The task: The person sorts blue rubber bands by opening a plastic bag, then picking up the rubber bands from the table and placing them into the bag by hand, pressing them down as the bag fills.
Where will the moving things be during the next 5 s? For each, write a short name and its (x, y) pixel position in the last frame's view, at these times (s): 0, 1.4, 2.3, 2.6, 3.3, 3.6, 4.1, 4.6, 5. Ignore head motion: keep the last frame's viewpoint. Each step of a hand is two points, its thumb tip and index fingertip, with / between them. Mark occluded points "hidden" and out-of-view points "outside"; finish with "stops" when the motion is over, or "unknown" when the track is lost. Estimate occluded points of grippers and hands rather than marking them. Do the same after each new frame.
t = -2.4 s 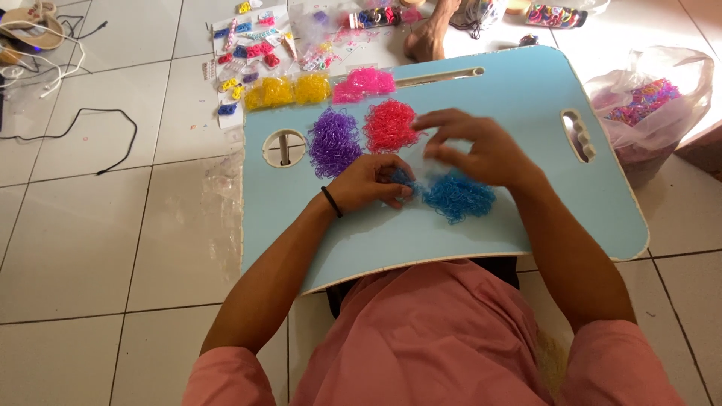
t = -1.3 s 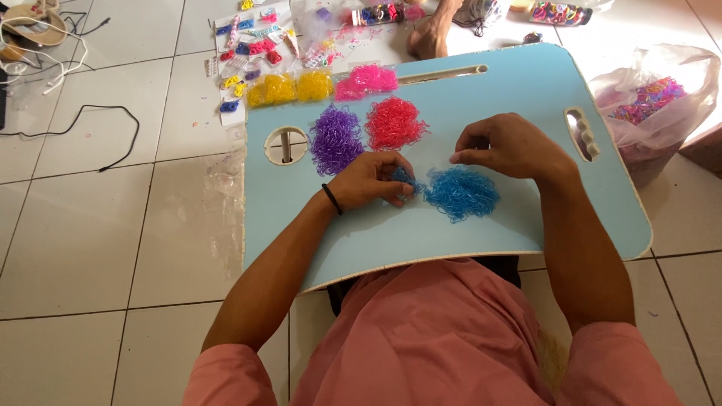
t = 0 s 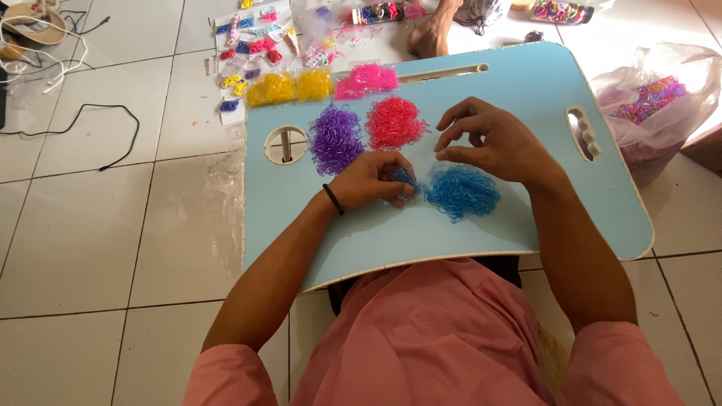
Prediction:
small clear plastic bag of blue rubber bands: (407, 177) (412, 176) (409, 163) (409, 162) (408, 164) (410, 164) (411, 171) stops
left hand: (407, 191)/(413, 176) (406, 171)/(410, 174) (403, 158)/(407, 150) (402, 160)/(403, 151) (401, 160)/(405, 155) (405, 165)/(407, 155) (409, 183)/(415, 170) (406, 183)/(409, 168) (405, 184)/(409, 169)
right hand: (443, 153)/(440, 147) (428, 171)/(421, 167) (426, 168)/(414, 159) (422, 169)/(413, 164) (439, 136)/(437, 140) (441, 149)/(439, 145) (442, 147)/(440, 142) (452, 176)/(455, 176) (454, 166)/(451, 162)

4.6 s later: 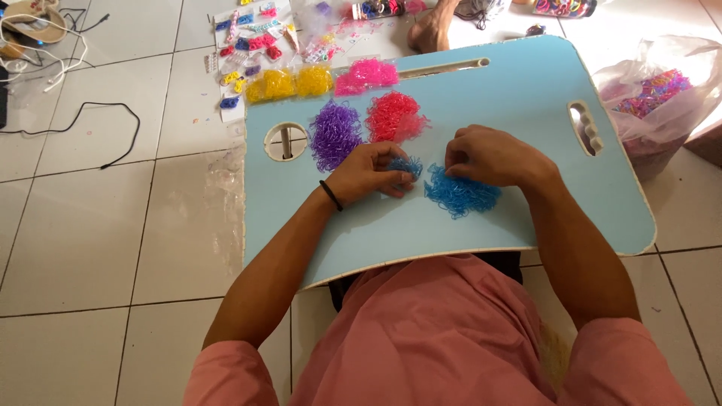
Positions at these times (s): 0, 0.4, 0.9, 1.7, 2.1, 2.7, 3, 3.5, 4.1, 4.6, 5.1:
pinch of blue rubber bands: hidden (443, 163) (436, 121) hidden hidden hidden hidden hidden hidden hidden hidden
pinch of blue rubber bands: hidden hidden hidden hidden hidden hidden (435, 176) (449, 124) (436, 144) (433, 152) hidden
right hand: (452, 171)/(455, 171) (454, 161)/(451, 157) (447, 122)/(447, 112) (431, 138)/(432, 149) (426, 154)/(422, 170) (432, 172)/(433, 157) (439, 173)/(441, 171) (450, 115)/(453, 108) (440, 129)/(439, 126) (438, 129)/(436, 136) (438, 135)/(428, 125)

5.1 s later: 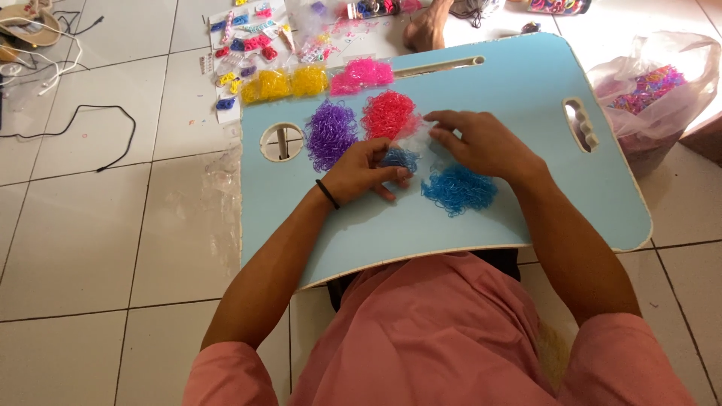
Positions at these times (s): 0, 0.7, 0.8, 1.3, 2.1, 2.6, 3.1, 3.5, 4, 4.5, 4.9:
pinch of blue rubber bands: hidden hidden (429, 188) (438, 169) (432, 128) hidden hidden hidden hidden hidden hidden
left hand: (403, 174)/(406, 157) (399, 170)/(402, 155) (399, 170)/(401, 155) (399, 171)/(403, 155) (404, 178)/(410, 163) (404, 179)/(410, 163) (405, 180)/(412, 163) (405, 175)/(409, 159) (406, 160)/(405, 156) (400, 150)/(404, 149) (399, 148)/(404, 150)
right hand: (438, 133)/(427, 123) (434, 192)/(430, 185) (437, 186)/(436, 184) (447, 169)/(440, 166) (442, 128)/(443, 124) (440, 132)/(437, 135) (428, 154)/(422, 164) (419, 166)/(418, 151) (418, 160)/(418, 157) stops

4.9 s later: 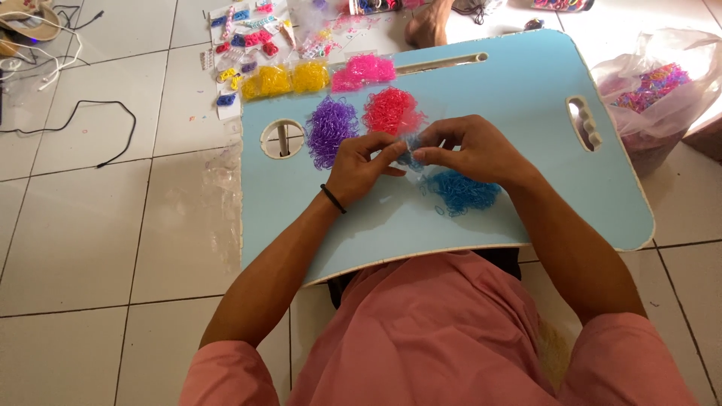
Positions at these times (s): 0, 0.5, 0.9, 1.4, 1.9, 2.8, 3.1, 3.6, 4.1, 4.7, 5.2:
left hand: (398, 145)/(402, 147) (404, 154)/(403, 144) (398, 150)/(398, 140) (401, 153)/(401, 140) (408, 161)/(408, 144) (410, 164)/(413, 148) (409, 165)/(412, 148) (410, 166)/(415, 150) (411, 168)/(416, 152) (405, 149)/(406, 144) (411, 156)/(408, 143)
right hand: (419, 153)/(418, 149) (418, 154)/(418, 153) (437, 168)/(447, 157) (450, 166)/(446, 168) (452, 140)/(446, 135) (442, 135)/(438, 134) (442, 135)/(441, 133) (427, 151)/(427, 156) (428, 155)/(430, 161) (421, 154)/(422, 157) (427, 145)/(428, 148)

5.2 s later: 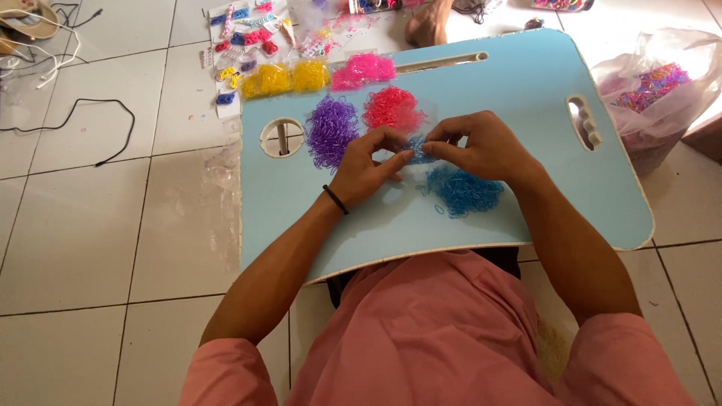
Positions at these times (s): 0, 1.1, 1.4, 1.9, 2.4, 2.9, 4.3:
pinch of blue rubber bands: hidden hidden (491, 162) (457, 107) hidden hidden hidden
left hand: (411, 154)/(408, 142) (411, 153)/(409, 136) (414, 154)/(413, 135) (415, 153)/(416, 137) (417, 158)/(415, 143) (415, 164)/(418, 147) (408, 137)/(414, 135)
right hand: (428, 144)/(428, 147) (492, 184)/(490, 165) (496, 158)/(494, 155) (468, 100)/(462, 99) (433, 119)/(437, 112) (427, 136)/(439, 146) (428, 143)/(430, 141)

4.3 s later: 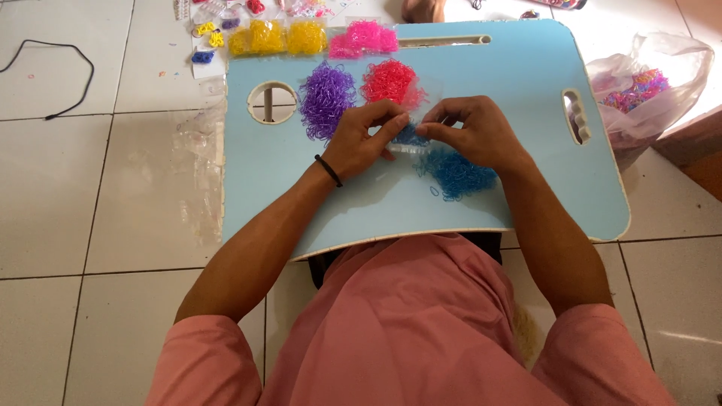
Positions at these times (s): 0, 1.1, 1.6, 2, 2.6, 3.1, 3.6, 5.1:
left hand: (403, 119)/(409, 118) (400, 134)/(401, 111) (405, 144)/(405, 124) (404, 146)/(406, 126) (406, 147)/(406, 127) (407, 151)/(410, 129) (407, 150)/(406, 131) (407, 133)/(401, 113)
right hand: (422, 128)/(423, 127) (455, 139)/(453, 131) (438, 112)/(439, 102) (427, 112)/(432, 103) (428, 107)/(432, 101) (420, 145)/(435, 137) (422, 139)/(423, 93) (422, 119)/(421, 113)

